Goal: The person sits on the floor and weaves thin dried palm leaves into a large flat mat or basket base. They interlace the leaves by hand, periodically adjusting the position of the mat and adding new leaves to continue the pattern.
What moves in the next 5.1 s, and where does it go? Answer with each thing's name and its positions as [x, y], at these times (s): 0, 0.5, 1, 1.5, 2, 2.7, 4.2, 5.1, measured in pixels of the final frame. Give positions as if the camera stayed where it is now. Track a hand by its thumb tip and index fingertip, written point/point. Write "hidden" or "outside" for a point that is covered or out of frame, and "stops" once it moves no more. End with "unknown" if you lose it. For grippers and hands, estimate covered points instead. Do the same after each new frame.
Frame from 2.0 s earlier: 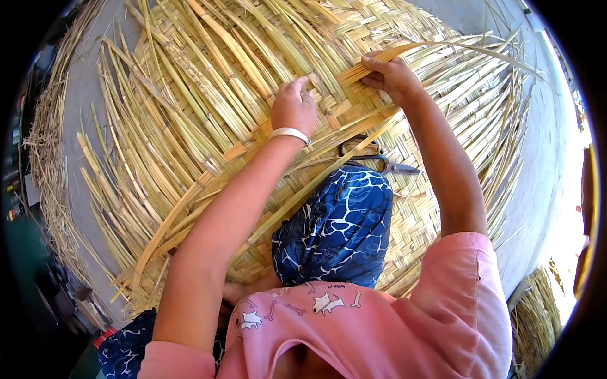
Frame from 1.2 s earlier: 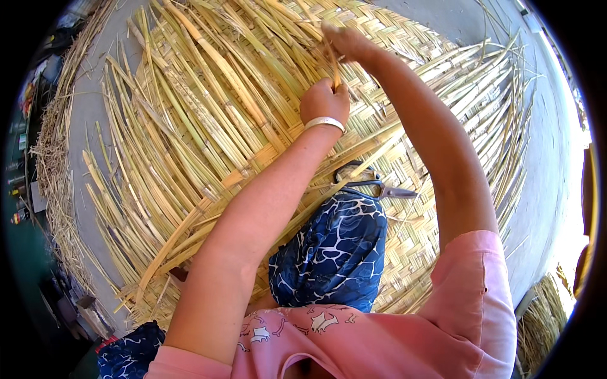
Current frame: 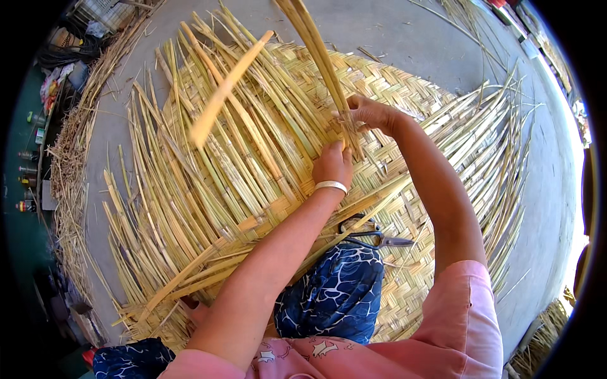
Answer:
long golden palm leaf strip: [341, 144] [364, 135] [368, 136] [368, 142] [365, 149] [373, 149] [180, 267] [180, 267]
thin yellow palm leaf strip: hidden hidden hidden hidden hidden hidden [160, 317] [98, 318]
bent pale palm leaf strip: [230, 83] [238, 114] [238, 114] [238, 114] [238, 114] [238, 114] hidden hidden
left hand: [349, 148]/[341, 145] [351, 152]/[344, 145] [348, 149]/[346, 149] [348, 148]/[346, 147] [344, 165]/[344, 155] [275, 149]/[260, 125] [146, 318]/[145, 312] [109, 323]/[111, 318]
right hand: [334, 118]/[341, 109] [373, 116]/[377, 116] [374, 116]/[376, 118] [371, 123]/[373, 126] [374, 132]/[379, 138] [385, 139]/[390, 144] [236, 265]/[238, 248] [229, 266]/[226, 251]

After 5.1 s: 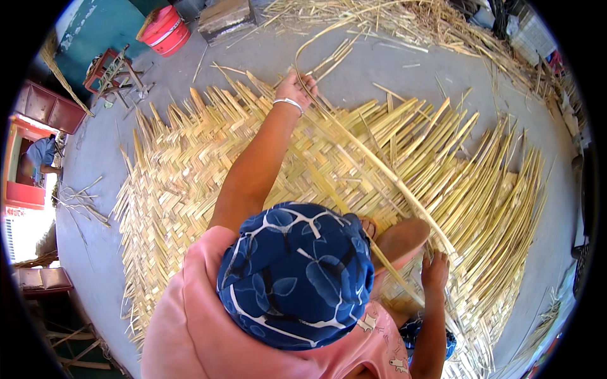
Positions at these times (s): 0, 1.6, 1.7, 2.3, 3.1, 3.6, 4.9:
thin yellow palm leaf strip: [302, 52] [555, 227] [550, 246] [531, 274] hidden hidden hidden
left hand: [295, 70]/[305, 75] [509, 202]/[505, 210] [512, 205]/[507, 214] [529, 167]/[522, 172] [389, 184]/[402, 181] [400, 190]/[404, 188] [382, 168]/[389, 171]
right hand: [428, 256]/[436, 251] [540, 235]/[533, 222] [543, 242]/[537, 233] [548, 269]/[546, 272] [458, 312]/[458, 306] [441, 265]/[452, 257] [437, 281]/[439, 271]

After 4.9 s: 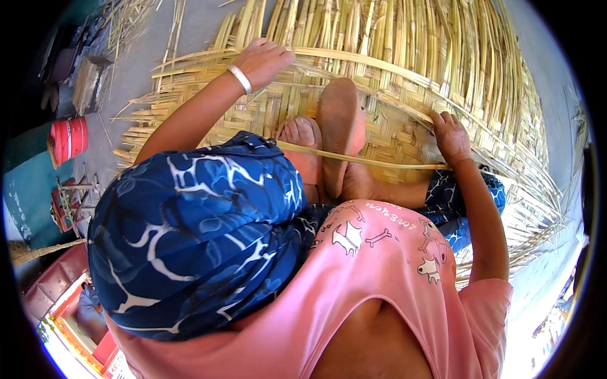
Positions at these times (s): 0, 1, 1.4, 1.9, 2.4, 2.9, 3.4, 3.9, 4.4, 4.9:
long golden palm leaf strip: [365, 61] [365, 61] [365, 61] [365, 61] [366, 72] [439, 43] [439, 38] [447, 35] [434, 22] [365, 39]
left hand: [276, 62]/[287, 58] [292, 67]/[295, 65] [281, 63]/[292, 51] [277, 84]/[276, 80] [290, 12]/[309, 18] [408, 42]/[388, 37] [423, 46]/[395, 40] [420, 34]/[402, 36] [434, 26]/[427, 29] [341, 31]/[344, 27]
right hand: [438, 126]/[433, 114] [439, 122]/[438, 117] [437, 113]/[439, 109] [428, 110]/[433, 98] [416, 87]/[420, 82] [434, 67]/[434, 70] [431, 60]/[425, 61] [433, 55]/[427, 55] [427, 65]/[418, 62] [424, 60]/[423, 69]

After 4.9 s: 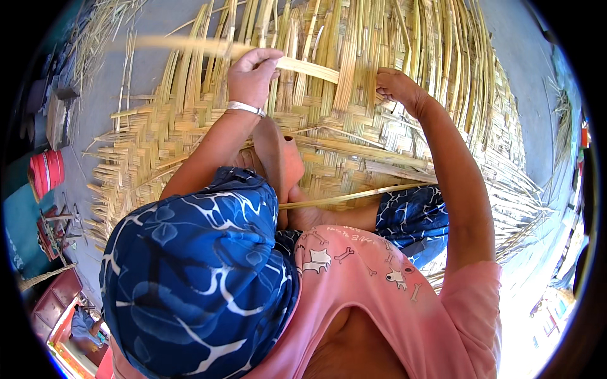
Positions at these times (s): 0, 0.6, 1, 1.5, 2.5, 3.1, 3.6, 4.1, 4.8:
long golden palm leaf strip: [299, 66] [262, 80] [252, 71] [330, 40] [343, 40] [346, 37] [350, 38] [313, 53] [206, 71]
left hand: [275, 59]/[279, 54] [232, 85]/[236, 77] [231, 78]/[236, 74] [291, 68]/[274, 58] [319, 74]/[314, 68] [317, 80]/[315, 75] [318, 80]/[307, 75] [317, 78]/[320, 70] [218, 59]/[224, 59]
right hand: [372, 77]/[372, 86] [379, 72]/[379, 62] [312, 90]/[316, 86] [325, 76]/[333, 76] [330, 75]/[335, 74] [328, 73]/[328, 72] [327, 74]/[332, 72] [320, 93]/[320, 81] [324, 90]/[319, 82]

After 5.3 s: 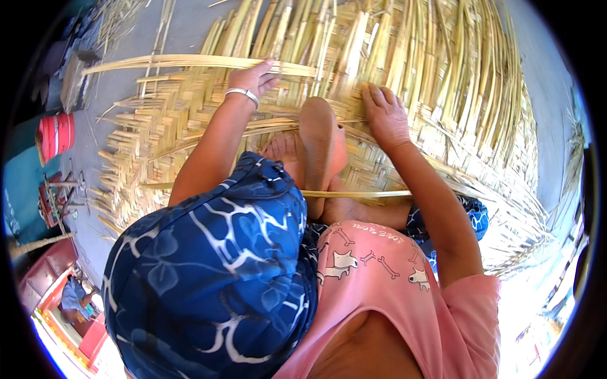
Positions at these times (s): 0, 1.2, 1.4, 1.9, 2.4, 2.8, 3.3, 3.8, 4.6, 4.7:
long golden palm leaf strip: [223, 62] [318, 17] [326, 20] [292, 20] [206, 57] [202, 57] [229, 45] [265, 19] [247, 11] [245, 11]
left hand: [268, 58]/[267, 58] [313, 28]/[299, 20] [306, 17]/[300, 16] [298, 28]/[302, 27] [258, 54]/[256, 56] [224, 56]/[225, 60] [215, 42]/[224, 37] [267, 32]/[248, 26] [253, 30]/[262, 24] [252, 29]/[262, 23]
right hand: [373, 109]/[367, 87] [316, 63]/[323, 66] [317, 63]/[322, 65] [308, 62]/[311, 59] [310, 65]/[312, 62] [295, 61]/[292, 55] [261, 59]/[269, 58] [265, 51]/[273, 54] [266, 61]/[267, 57] [266, 62]/[267, 57]

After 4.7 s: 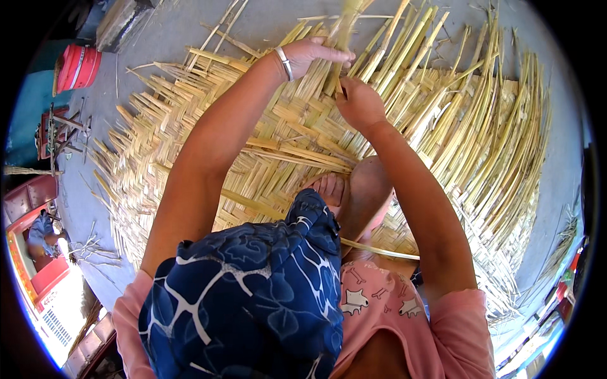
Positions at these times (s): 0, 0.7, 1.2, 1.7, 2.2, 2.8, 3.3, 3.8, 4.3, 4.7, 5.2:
long golden palm leaf strip: [341, 33] [249, 53] [254, 41] [267, 47] [255, 45] [299, 23] [303, 24] [306, 23] [323, 22] [319, 23] [260, 27]
left hand: [345, 58]/[352, 54] [283, 66]/[286, 54] [273, 58]/[273, 46] [266, 43]/[269, 34] [257, 45]/[265, 39] [298, 41]/[297, 36] [287, 39]/[281, 34] [302, 47]/[299, 43] [303, 42]/[294, 45] [301, 44]/[296, 46] [285, 38]/[287, 36]
right hand: [340, 95]/[341, 88] [341, 94]/[343, 89] [345, 90]/[345, 84] [346, 92]/[342, 87] [293, 68]/[297, 68] [301, 61]/[303, 64] [303, 63]/[305, 65] [303, 62]/[305, 65] [307, 58]/[307, 64] [305, 59]/[307, 64] [302, 66]/[301, 62]

